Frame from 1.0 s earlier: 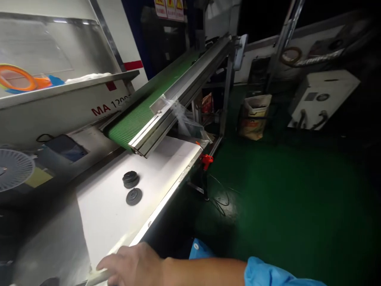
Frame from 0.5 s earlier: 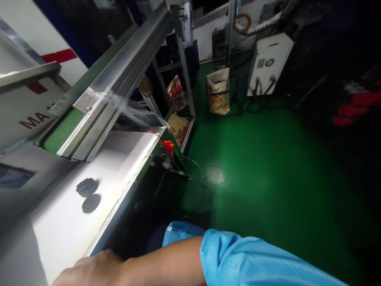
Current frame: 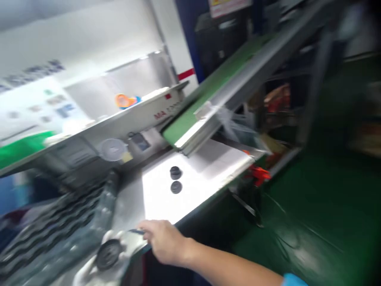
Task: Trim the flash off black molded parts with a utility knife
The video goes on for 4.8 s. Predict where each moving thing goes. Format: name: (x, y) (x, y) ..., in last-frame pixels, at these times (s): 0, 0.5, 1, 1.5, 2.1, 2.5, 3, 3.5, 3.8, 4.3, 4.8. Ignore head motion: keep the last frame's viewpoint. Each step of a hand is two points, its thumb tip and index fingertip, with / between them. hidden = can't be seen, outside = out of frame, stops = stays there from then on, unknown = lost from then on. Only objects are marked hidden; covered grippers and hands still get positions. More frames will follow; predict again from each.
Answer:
utility knife: (137, 232) (136, 217) (129, 214) (129, 215) (130, 213) (126, 219) (124, 216) (115, 222) (106, 223) (100, 233) (122, 222)
black molded disc: (109, 254) (118, 226) (119, 219) (124, 213) (121, 212) (118, 214) (118, 212) (108, 220) (95, 225) (92, 231) (115, 217)
left hand: (99, 250)/(110, 239) (116, 214)/(117, 210) (117, 209)/(117, 206) (118, 207)/(121, 200) (117, 203)/(115, 201) (113, 205)/(114, 201) (111, 205)/(114, 199) (103, 209)/(104, 207) (93, 213)/(95, 210) (87, 222)/(95, 211) (109, 206)/(110, 203)
right hand: (147, 239)/(141, 239) (137, 218)/(138, 223) (131, 212)/(134, 219) (130, 215)/(133, 222) (131, 212)/(134, 219) (129, 216)/(132, 223) (126, 216)/(129, 223) (116, 220)/(121, 228) (106, 222)/(111, 229) (101, 230)/(107, 239) (123, 221)/(127, 228)

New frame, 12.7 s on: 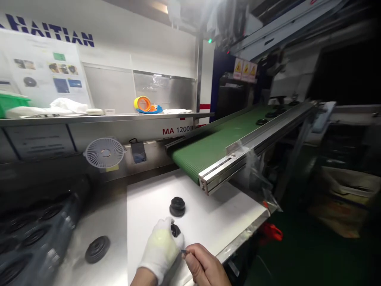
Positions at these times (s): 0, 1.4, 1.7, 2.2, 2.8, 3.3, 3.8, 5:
utility knife: (185, 252) outside outside outside outside outside outside outside
black molded disc: (174, 230) outside outside outside outside outside outside outside
left hand: (179, 235)/(177, 223) (104, 284)/(106, 273) outside/(110, 265) outside/(101, 269) outside/(104, 265) outside/(101, 271) outside/(101, 280) outside/(101, 268)
right hand: (187, 254)/(184, 262) outside outside outside outside outside outside outside

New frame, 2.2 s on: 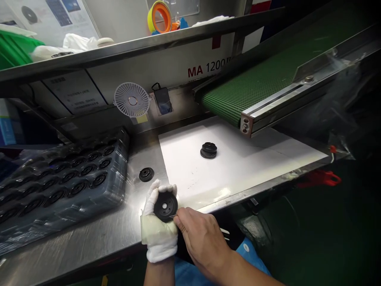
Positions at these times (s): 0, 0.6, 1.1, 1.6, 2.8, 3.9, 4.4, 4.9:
utility knife: (174, 216) (174, 220) (173, 219) (174, 218) (175, 218) (183, 221) (183, 224) (287, 227)
black molded disc: (166, 207) (166, 207) (164, 209) (160, 214) (167, 207) (176, 208) (174, 209) (186, 211)
left hand: (156, 193)/(155, 183) (156, 193)/(157, 182) (156, 192)/(156, 184) (155, 194)/(157, 189) (157, 192)/(155, 183) (167, 192)/(167, 182) (167, 191)/(167, 183) (178, 193)/(180, 185)
right hand: (178, 219)/(181, 228) (178, 220)/(180, 231) (178, 222)/(179, 231) (178, 222)/(180, 232) (180, 220)/(180, 230) (188, 223)/(189, 233) (188, 224)/(189, 235) (285, 233)/(278, 224)

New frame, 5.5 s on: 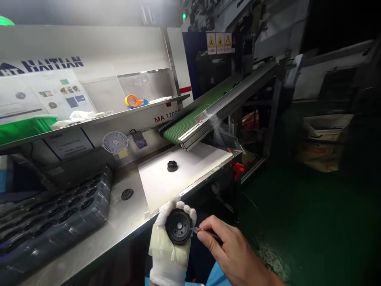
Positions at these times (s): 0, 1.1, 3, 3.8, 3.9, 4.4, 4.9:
utility knife: (205, 233) (200, 188) (204, 184) (174, 185) (175, 184) (175, 186) (177, 187)
black molded disc: (179, 226) (178, 179) (167, 192) (153, 195) stops
left hand: (173, 204)/(172, 201) (172, 176)/(175, 170) (169, 187)/(175, 185) (148, 190)/(153, 186) (148, 189)/(152, 186) (152, 187)/(154, 185) (150, 186)/(155, 187)
right hand: (201, 234)/(202, 241) (198, 187)/(197, 186) (192, 183)/(190, 182) (161, 188)/(163, 191) (161, 188)/(163, 190) (160, 188)/(162, 193) (161, 190)/(164, 195)

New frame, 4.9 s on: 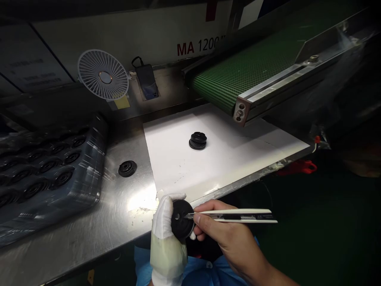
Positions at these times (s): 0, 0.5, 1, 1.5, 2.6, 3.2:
black molded disc: (180, 218) (183, 220) (181, 219) (182, 221) (182, 225) (185, 227)
left hand: (172, 198)/(180, 198) (166, 197)/(182, 198) (177, 201)/(181, 198) (173, 201)/(181, 199) (186, 207)/(184, 208) (189, 212)/(183, 206)
right hand: (194, 212)/(195, 215) (195, 211)/(196, 214) (195, 211)/(195, 213) (195, 212)/(195, 216) (205, 211)/(202, 207) (209, 209)/(203, 207)

